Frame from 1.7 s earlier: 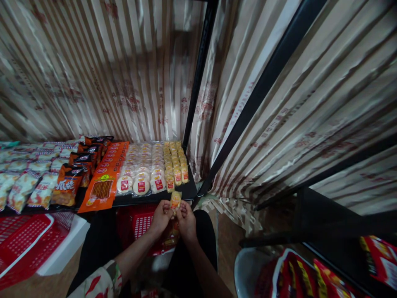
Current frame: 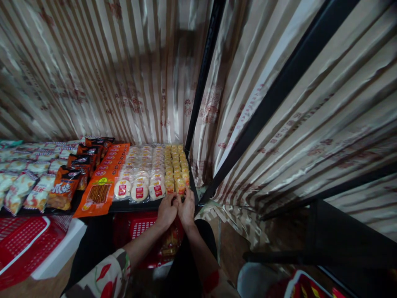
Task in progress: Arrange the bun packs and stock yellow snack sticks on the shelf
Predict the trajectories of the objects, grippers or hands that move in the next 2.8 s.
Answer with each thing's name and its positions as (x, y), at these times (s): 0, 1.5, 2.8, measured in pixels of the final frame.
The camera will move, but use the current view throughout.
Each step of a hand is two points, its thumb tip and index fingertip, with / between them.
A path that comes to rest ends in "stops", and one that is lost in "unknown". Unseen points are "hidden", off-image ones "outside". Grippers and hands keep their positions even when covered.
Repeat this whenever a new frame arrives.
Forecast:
left hand: (175, 202)/(178, 195) (168, 200)/(172, 197) (166, 206)/(172, 202)
right hand: (180, 195)/(184, 185) (178, 194)/(184, 189) (180, 199)/(180, 195)

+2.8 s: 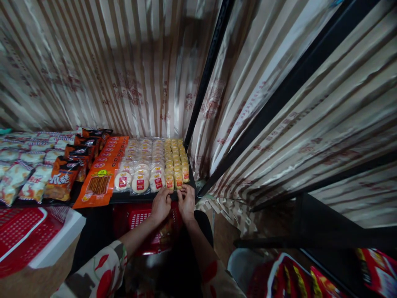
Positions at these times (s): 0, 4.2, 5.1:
left hand: (167, 197)/(173, 193) (151, 222)/(154, 213) (156, 221)/(160, 215)
right hand: (181, 190)/(181, 187) (163, 210)/(167, 205) unknown

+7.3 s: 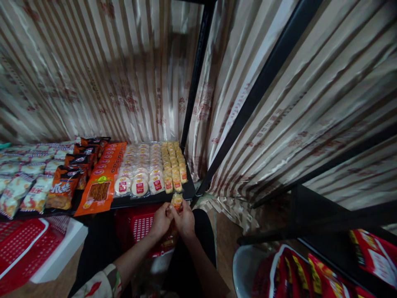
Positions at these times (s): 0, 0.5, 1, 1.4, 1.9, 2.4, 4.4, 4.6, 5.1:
small yellow snack stick packet: (177, 203) (183, 188) (186, 179) (185, 175) (186, 178) stops
left hand: (173, 211)/(174, 211) (169, 203)/(175, 195) (170, 200)/(178, 187) stops
right hand: (174, 206)/(177, 198) (181, 192)/(187, 184) (185, 183)/(191, 174) (185, 180)/(192, 172) (184, 181)/(189, 175) (184, 185)/(190, 177) (157, 223)/(158, 220) unknown

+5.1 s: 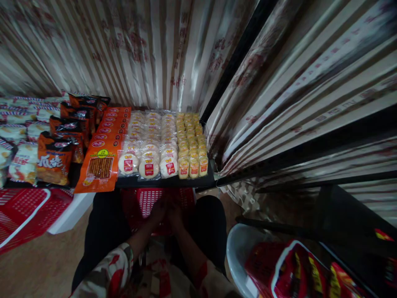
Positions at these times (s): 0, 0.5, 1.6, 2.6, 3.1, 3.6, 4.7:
small yellow snack stick packet: hidden (169, 199) (177, 211) (182, 190) (185, 181) (187, 175) (188, 172)
left hand: (167, 203)/(169, 203) (169, 202)/(167, 206) (180, 222)/(177, 218) (180, 198)/(179, 189) (181, 185)/(180, 178) (184, 182)/(183, 175) (185, 177)/(185, 171)
right hand: (168, 206)/(163, 203) (171, 207)/(170, 205) (183, 209)/(178, 195) (188, 197)/(186, 187) (195, 181)/(207, 168) (197, 176)/(203, 164) (197, 174)/(204, 162)

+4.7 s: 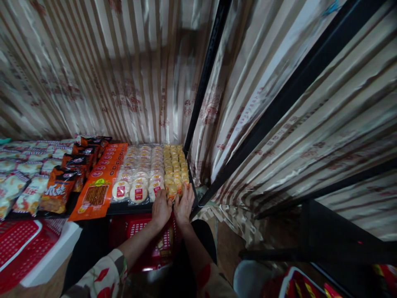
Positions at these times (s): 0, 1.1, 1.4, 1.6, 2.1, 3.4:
right hand: (179, 195)/(185, 183) (177, 200)/(181, 188) (177, 199)/(179, 189) (177, 199)/(179, 188) (175, 198)/(179, 187) (177, 202)/(178, 192)

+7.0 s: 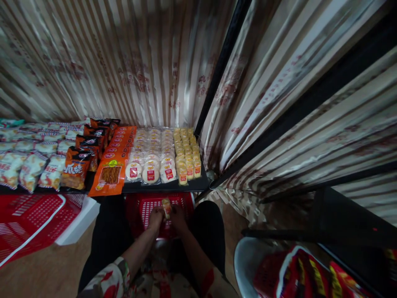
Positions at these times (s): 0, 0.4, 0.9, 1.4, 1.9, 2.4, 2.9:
small yellow snack stick packet: (166, 208) (171, 207) (177, 206) (184, 205) (191, 195) (194, 184) (195, 176)
left hand: (165, 211)/(164, 208) (170, 212)/(166, 209) (174, 211)/(173, 209) (178, 210)/(180, 208) (185, 203)/(188, 197) (189, 194)/(190, 185) (182, 190)/(185, 181)
right hand: (170, 212)/(166, 207) (175, 214)/(172, 207) (177, 214)/(177, 205) (182, 212)/(183, 204) (189, 203)/(193, 193) (192, 190)/(198, 181) (193, 181)/(199, 174)

